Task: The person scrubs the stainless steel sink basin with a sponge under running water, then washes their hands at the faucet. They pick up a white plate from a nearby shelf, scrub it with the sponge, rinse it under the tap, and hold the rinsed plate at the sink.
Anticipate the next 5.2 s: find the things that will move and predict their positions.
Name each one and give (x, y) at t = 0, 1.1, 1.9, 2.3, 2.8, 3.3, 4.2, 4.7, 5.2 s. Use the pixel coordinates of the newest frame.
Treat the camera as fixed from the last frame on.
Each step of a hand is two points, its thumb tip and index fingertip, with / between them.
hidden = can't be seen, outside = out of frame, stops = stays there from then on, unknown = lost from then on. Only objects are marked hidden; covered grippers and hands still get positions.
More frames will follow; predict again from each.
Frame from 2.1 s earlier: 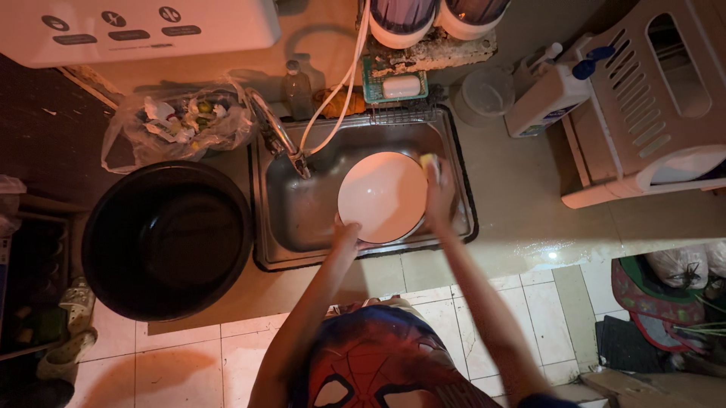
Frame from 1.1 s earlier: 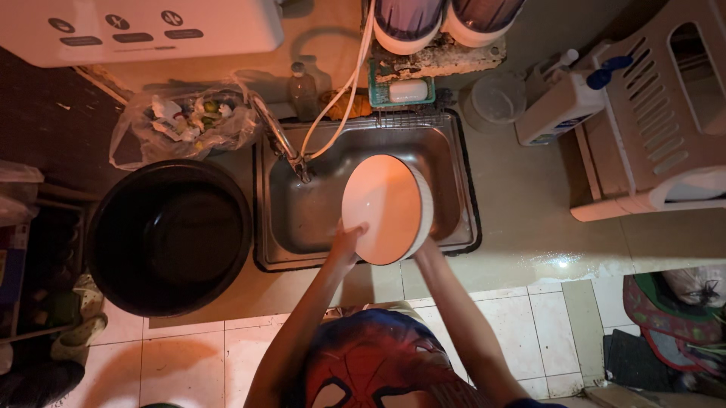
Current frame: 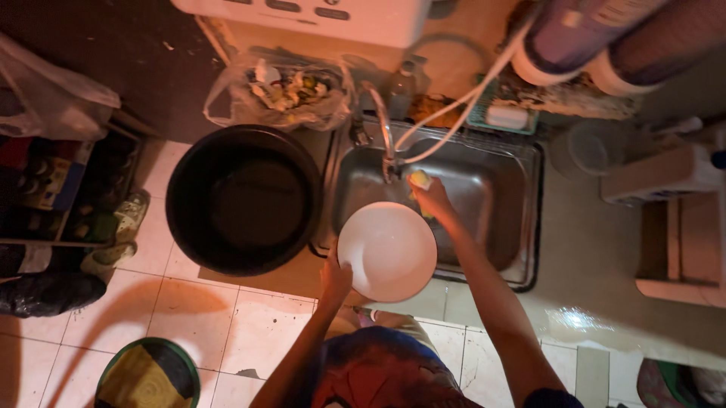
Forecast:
white bowl with dark rim: (387, 252) (360, 277) (371, 256) (396, 239) (418, 214) (407, 185) (385, 198) (388, 205) (403, 196)
yellow and green sponge: (421, 185) (365, 157) (388, 191) (509, 188) (602, 156) (596, 159) stops
left hand: (345, 264)/(338, 238) (317, 290)/(311, 262) (330, 267)/(325, 242) (355, 251)/(352, 224) (382, 228)/(379, 208) (369, 194)/(366, 165) (347, 210)/(348, 182) (354, 221)/(355, 202) (368, 208)/(364, 183)
right hand: (408, 179)/(413, 186) (359, 162)/(372, 146) (387, 177)/(389, 176) (500, 185)/(520, 177) (597, 153)/(627, 147) (422, 203)/(414, 186) (370, 201)/(373, 202) (371, 181)/(367, 187) (419, 219)/(415, 216)

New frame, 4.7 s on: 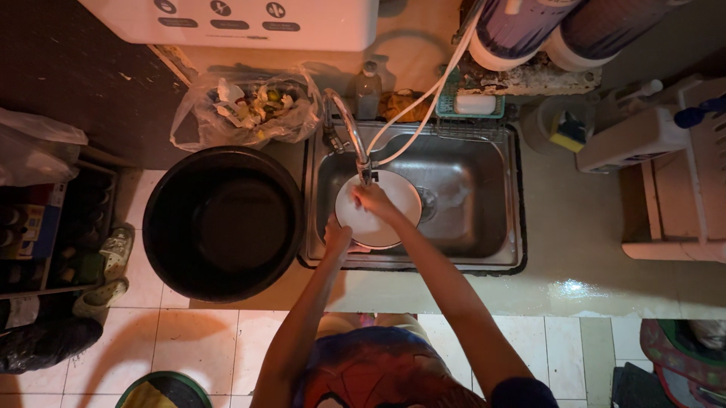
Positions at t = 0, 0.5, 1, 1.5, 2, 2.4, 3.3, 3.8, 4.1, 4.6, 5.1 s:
white bowl with dark rim: (379, 210) (392, 198) (408, 197) (404, 205) (399, 206) (399, 195) (385, 204) (379, 209) (377, 208) (374, 196) (378, 195)
left hand: (347, 231)/(346, 212) (359, 216)/(351, 192) (390, 213)/(392, 195) (386, 204)/(388, 190) (377, 189)/(374, 178) (399, 238)/(408, 228) (371, 207)/(374, 195) (371, 211)/(371, 201) (362, 207)/(365, 202) (354, 194)/(362, 191) (364, 195)/(367, 189)
right hand: (358, 188)/(355, 195) (411, 218)/(406, 215) (436, 220)/(436, 217) (436, 220)/(431, 214) (423, 227)/(416, 225) (429, 208)/(426, 210) (367, 194)/(366, 182) (356, 185)/(354, 173) (374, 168)/(369, 174) (409, 190)/(401, 186) (373, 213)/(381, 187)

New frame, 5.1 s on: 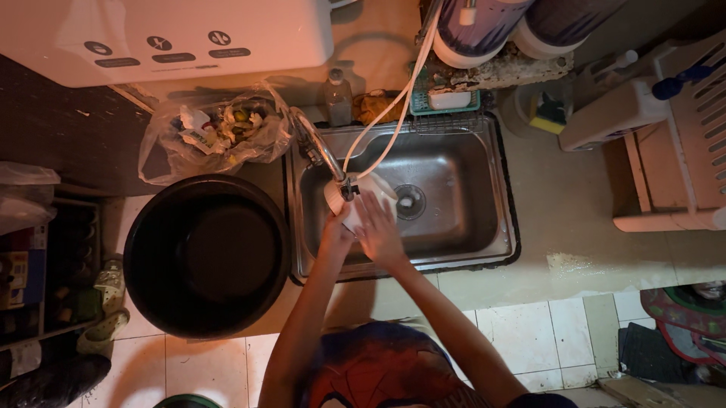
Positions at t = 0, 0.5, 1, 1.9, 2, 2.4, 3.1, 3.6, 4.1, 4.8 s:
white bowl with dark rim: (361, 204) (363, 198) (374, 204) (391, 205) (388, 202) (379, 207) (367, 210) (379, 216) (394, 208) (475, 201)
left hand: (347, 205)/(350, 198) (381, 217)/(375, 211) (368, 228)/(367, 205) (354, 204)/(351, 204) (354, 203)/(350, 205) (353, 207)/(356, 199) (349, 202)/(361, 181) (358, 214)/(377, 189) (371, 206)/(386, 182) (439, 197)/(436, 172)
right hand: (358, 225)/(363, 197) (369, 200)/(385, 194) (403, 208)/(398, 209) (419, 208)/(411, 208) (419, 207)/(417, 203) (394, 212)/(399, 190) (385, 215)/(392, 189) (399, 206)/(393, 175) (418, 206)/(409, 179) (511, 215)/(515, 193)

